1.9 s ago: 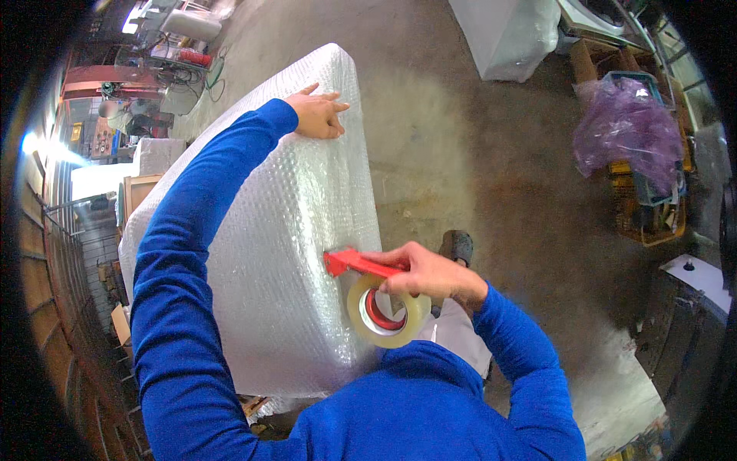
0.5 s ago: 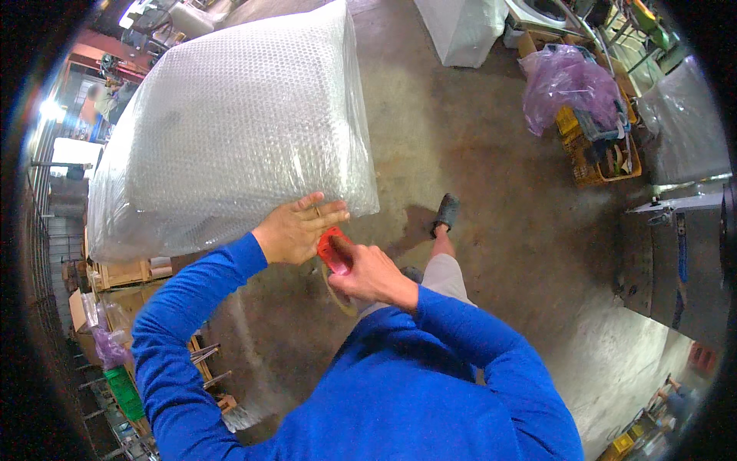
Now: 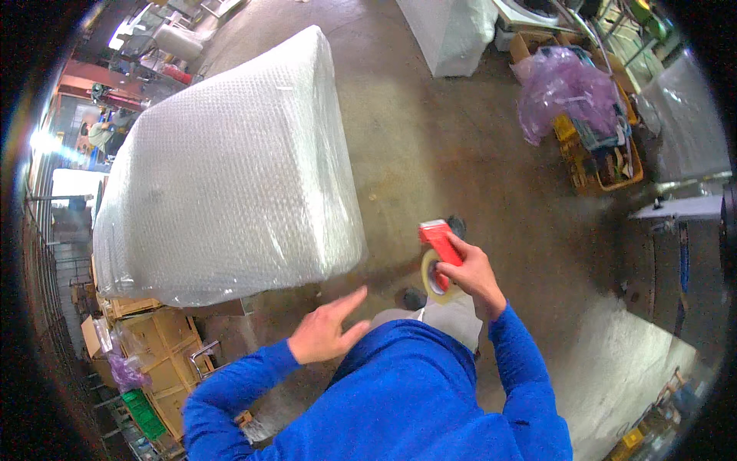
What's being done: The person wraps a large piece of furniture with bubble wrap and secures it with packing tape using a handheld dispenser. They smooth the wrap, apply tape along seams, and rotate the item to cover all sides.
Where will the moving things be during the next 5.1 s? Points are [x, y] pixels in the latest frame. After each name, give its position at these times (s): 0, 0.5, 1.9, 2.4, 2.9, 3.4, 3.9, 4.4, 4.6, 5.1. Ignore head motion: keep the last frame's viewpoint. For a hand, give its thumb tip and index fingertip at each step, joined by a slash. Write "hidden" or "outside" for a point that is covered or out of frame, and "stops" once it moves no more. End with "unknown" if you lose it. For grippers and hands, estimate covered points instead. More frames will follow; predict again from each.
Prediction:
red tape dispenser with clear tape roll: [439, 254] [457, 176] outside [262, 27] [232, 43] [176, 88] [146, 129] [127, 166] [116, 186] [90, 247]
left hand: [355, 322]/[352, 295] [336, 164]/[334, 195] [306, 72]/[277, 85] [265, 88]/[254, 102] [202, 54]/[197, 59] [218, 137]/[225, 143] [181, 156]/[182, 164] [114, 235]/[112, 245] [123, 236]/[120, 246] [124, 232]/[121, 241]
right hand: [440, 268]/[448, 236] [459, 193]/[463, 164] outside [274, 24]/[259, 32] [240, 41]/[234, 45] [187, 83]/[178, 89] [155, 120]/[145, 130] [133, 158]/[128, 167] [122, 178]/[118, 188] [97, 242]/[90, 251]

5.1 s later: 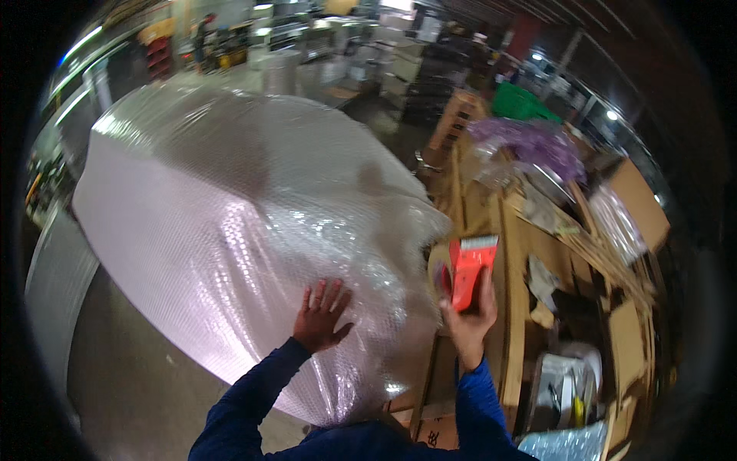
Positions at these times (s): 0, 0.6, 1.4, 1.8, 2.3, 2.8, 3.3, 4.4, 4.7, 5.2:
red tape dispenser with clear tape roll: [465, 271] [261, 119] [247, 122] stops
large bubble wrap sheet: [259, 230] [259, 230] [259, 230] [259, 230] [259, 230] [259, 230] [259, 230] [332, 232] [325, 237] [277, 260]
left hand: [351, 325]/[348, 292] [356, 326]/[344, 304] [341, 327]/[332, 317] [307, 363]/[287, 363] [274, 401]/[254, 408] [285, 414]/[268, 423] [382, 293]/[362, 309] [393, 395]/[388, 400] [377, 401]/[363, 393] [375, 414]/[362, 406]
right hand: [439, 300]/[485, 265] [275, 140]/[252, 129] [392, 127]/[397, 132] [373, 146]/[371, 148] [395, 129]/[391, 132] [399, 155]/[403, 162] [399, 163]/[388, 168] [393, 181]/[381, 181] [426, 188]/[422, 194] [427, 155]/[411, 157]

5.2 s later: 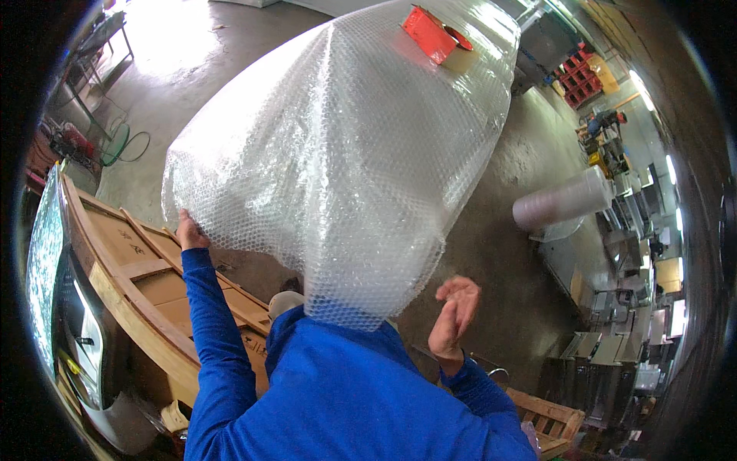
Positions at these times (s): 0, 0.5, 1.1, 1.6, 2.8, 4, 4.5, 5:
large bubble wrap sheet: [351, 156] [347, 159] [346, 162] [346, 165] [348, 160] [350, 179] stops
left hand: [184, 207]/[196, 202] [185, 212]/[196, 206] [183, 211]/[193, 214] [185, 210]/[196, 210] [187, 210]/[197, 214] [195, 224]/[210, 218] [199, 213]/[209, 219] [325, 281]/[320, 268]
right hand: [450, 299]/[451, 278] [360, 293]/[370, 284] [405, 291]/[411, 293] [363, 300]/[390, 292] [397, 267]/[409, 268] [467, 312]/[470, 313] [446, 294]/[447, 289] [433, 290]/[432, 285]

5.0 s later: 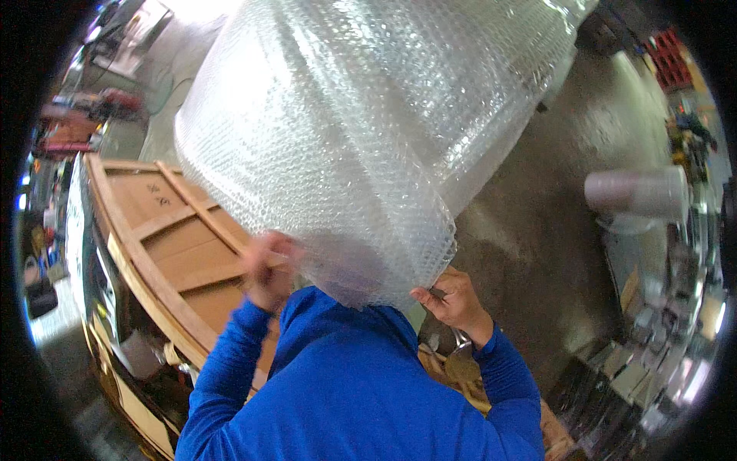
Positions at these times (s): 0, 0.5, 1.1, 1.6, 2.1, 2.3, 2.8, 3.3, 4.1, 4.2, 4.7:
red tape dispenser with clear tape roll: outside outside outside [408, 369] [417, 281] [423, 274] [449, 261] [430, 248] [449, 264] [448, 267] [458, 270]
large bubble wrap sheet: [357, 133] [340, 66] [324, 132] [339, 120] [335, 132] [343, 127] [350, 117] [373, 104] [381, 102] [381, 102] [369, 84]
left hand: [288, 258]/[283, 244] [373, 286]/[362, 272] [385, 283]/[365, 262] [376, 272]/[357, 247] [378, 288]/[357, 253] [377, 272]/[357, 251] [364, 253]/[357, 247] [398, 260]/[403, 233] [358, 245]/[340, 238] [320, 244]/[307, 241] [337, 270]/[346, 270]
right hand: [412, 294]/[416, 284] [485, 48]/[507, 51] outside [432, 390]/[431, 361] [437, 305]/[410, 271] [441, 296]/[415, 265] [461, 283]/[445, 252] [438, 276]/[431, 239] [455, 289]/[461, 266] [453, 291]/[458, 267] [461, 293]/[460, 256]

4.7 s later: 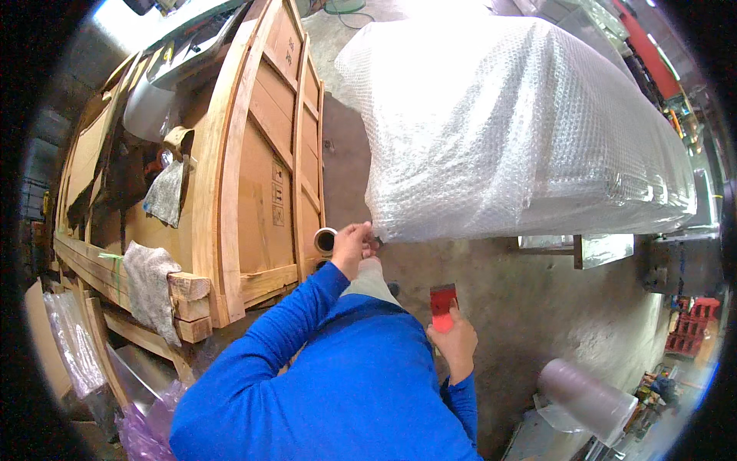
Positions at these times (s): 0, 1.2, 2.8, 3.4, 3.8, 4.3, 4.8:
red tape dispenser with clear tape roll: [443, 308] [418, 315] [668, 155] [645, 144] [645, 144] [645, 144] [631, 135]
large bubble wrap sheet: [507, 138] [516, 136] [516, 136] [532, 123] [525, 117] [539, 122] [544, 124]
left hand: [367, 221]/[370, 229] [413, 270]/[409, 278] [516, 224]/[512, 169] [480, 189]/[457, 154] [502, 183]/[501, 147] [525, 196]/[532, 177] [535, 211]/[536, 180]
right hand: [430, 327]/[454, 300] [409, 343]/[430, 305] [641, 200]/[674, 160] [546, 174]/[548, 133] [563, 169]/[558, 138] [544, 204]/[540, 165] [633, 147]/[648, 131]

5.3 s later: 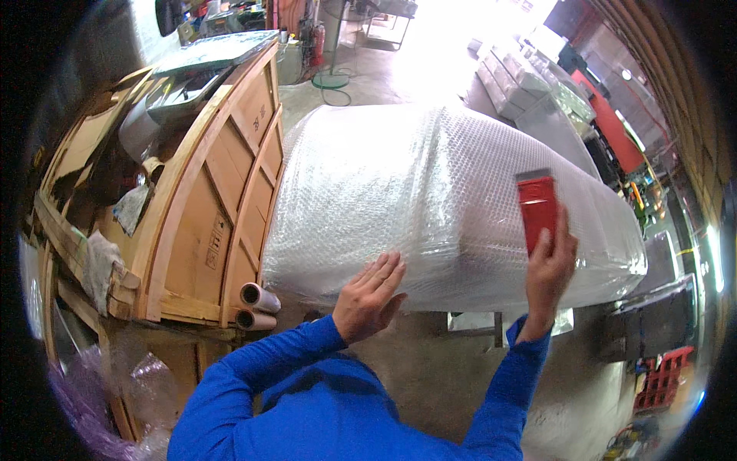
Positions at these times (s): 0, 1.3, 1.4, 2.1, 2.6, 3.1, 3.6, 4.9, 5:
red tape dispenser with clear tape roll: [539, 213] [436, 354] [436, 350] [435, 342] [403, 337] [436, 287] [440, 338] [446, 402] [455, 406]
left hand: [399, 295]/[401, 266] [396, 234]/[399, 198] [397, 269]/[415, 242] [400, 312]/[420, 296] [418, 278]/[413, 299] [454, 170]/[451, 166] [451, 177]/[463, 155] [273, 209]/[284, 195] [229, 180]/[247, 183]
right hand: [546, 234]/[563, 208] [419, 386]/[437, 343] [421, 383]/[441, 346] [425, 365]/[440, 346] [379, 367]/[414, 335] [407, 318]/[448, 283] [416, 371]/[450, 339] [449, 407]/[475, 393] [457, 413]/[486, 405]

